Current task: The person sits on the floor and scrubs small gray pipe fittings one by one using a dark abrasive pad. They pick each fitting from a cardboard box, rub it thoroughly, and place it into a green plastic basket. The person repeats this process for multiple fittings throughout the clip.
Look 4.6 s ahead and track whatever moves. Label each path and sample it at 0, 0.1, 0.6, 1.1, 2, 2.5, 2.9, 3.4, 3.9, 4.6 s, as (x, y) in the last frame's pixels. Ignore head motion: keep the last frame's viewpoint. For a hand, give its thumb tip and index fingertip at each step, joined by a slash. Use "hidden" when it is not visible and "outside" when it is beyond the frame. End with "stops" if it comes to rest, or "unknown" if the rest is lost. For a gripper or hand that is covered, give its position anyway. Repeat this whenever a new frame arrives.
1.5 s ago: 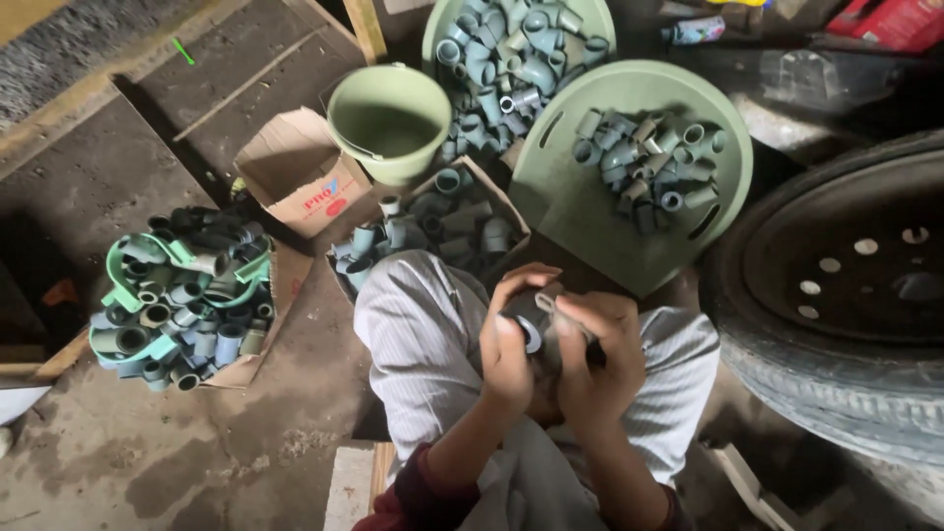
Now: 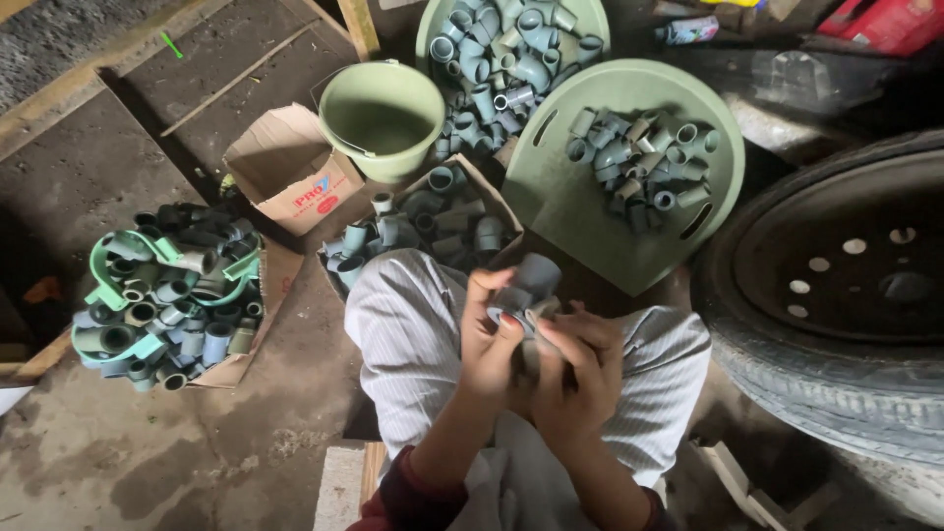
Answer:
gray pipe fitting: (524, 294) (537, 301) (541, 321) (538, 328) (543, 338) (528, 330) (511, 326) (495, 310) (539, 325) (517, 314)
dark gray-brown abrasive pad: (540, 327) (541, 329) (571, 343) (555, 336) (563, 352) (543, 323) (573, 315) (546, 279) (589, 301) (571, 321)
left hand: (512, 319)/(511, 283) (516, 335)/(527, 292) (523, 366)/(551, 275) (532, 378)/(548, 282) (530, 392)/(558, 296) (539, 401)/(536, 290) (534, 385)/(510, 282) (448, 333)/(508, 273) (495, 321)/(544, 260) (511, 328)/(519, 263)
right hand: (554, 334)/(544, 326) (564, 336)/(556, 322) (586, 354)/(580, 345) (575, 341)/(567, 338) (593, 360)/(572, 381) (537, 353)/(517, 355) (595, 288)/(575, 281) (474, 351)/(510, 315) (605, 305)/(608, 295) (609, 331)/(614, 315)

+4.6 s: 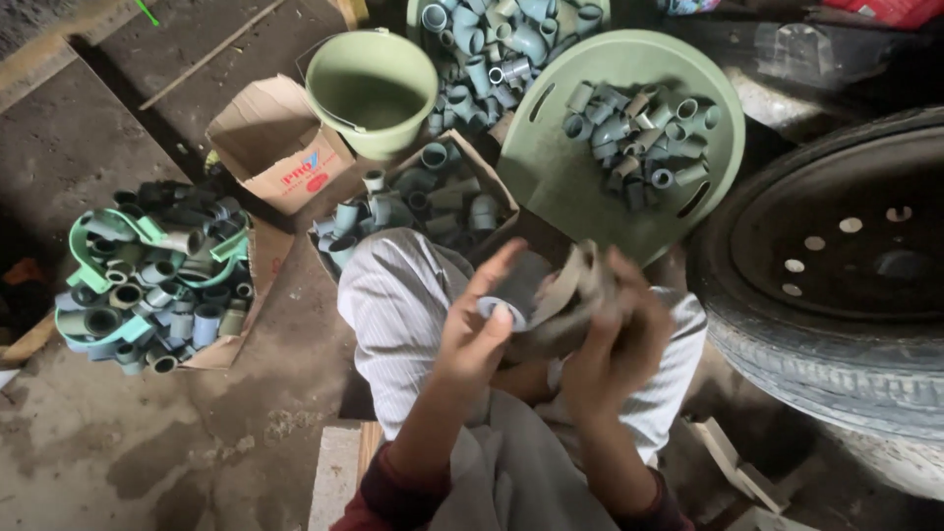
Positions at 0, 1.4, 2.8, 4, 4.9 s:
gray pipe fitting: (515, 295) (511, 283) (500, 276) (508, 313) (510, 291)
dark gray-brown abrasive pad: (571, 302) (549, 277) (523, 317) (603, 319) (567, 318)
left hand: (509, 310)/(517, 243) (471, 298)/(526, 284) (472, 282)/(470, 252) (519, 335)/(525, 285) (515, 297)/(481, 249)
right hand: (610, 313)/(615, 297) (522, 306)/(519, 295) (503, 326)/(530, 316) (658, 293)/(671, 261) (547, 325)/(621, 266)

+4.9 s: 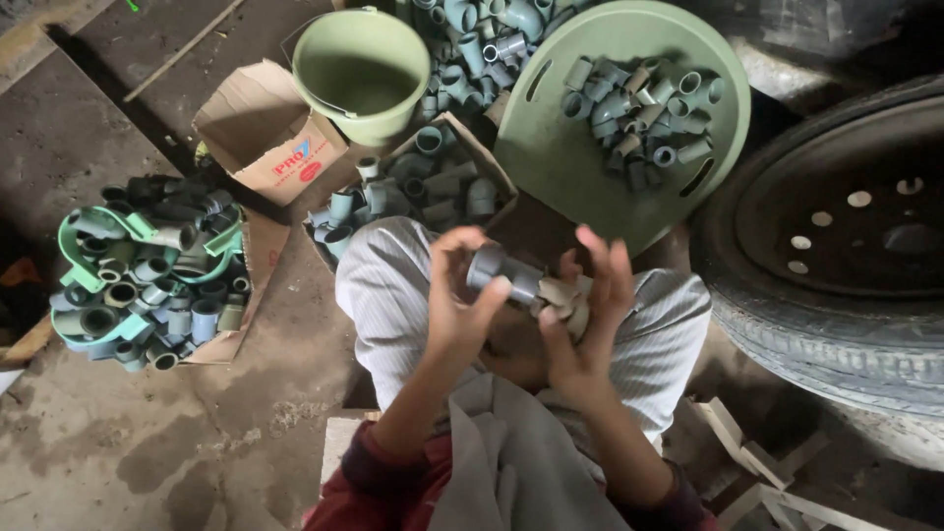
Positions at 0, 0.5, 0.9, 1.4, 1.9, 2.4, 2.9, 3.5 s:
gray pipe fitting: (504, 276) (481, 282) (485, 298) (453, 238) (446, 208) (438, 204) hidden hidden
dark gray-brown abrasive pad: (563, 302) (516, 306) (520, 356) (487, 310) (467, 254) (467, 246) (582, 246) (605, 203)
left hand: (510, 282)/(473, 234) (460, 266)/(459, 266) (499, 288)/(475, 254) (459, 237)/(449, 208) (435, 206)/(442, 190) (424, 206)/(428, 191) (544, 192)/(552, 179) (618, 166)/(629, 147)
right hand: (543, 310)/(618, 246) (509, 310)/(579, 240) (532, 309)/(521, 266) (474, 253)/(480, 253) (446, 208)/(452, 198) (435, 209)/(434, 183) (588, 185)/(591, 194) (625, 156)/(622, 182)

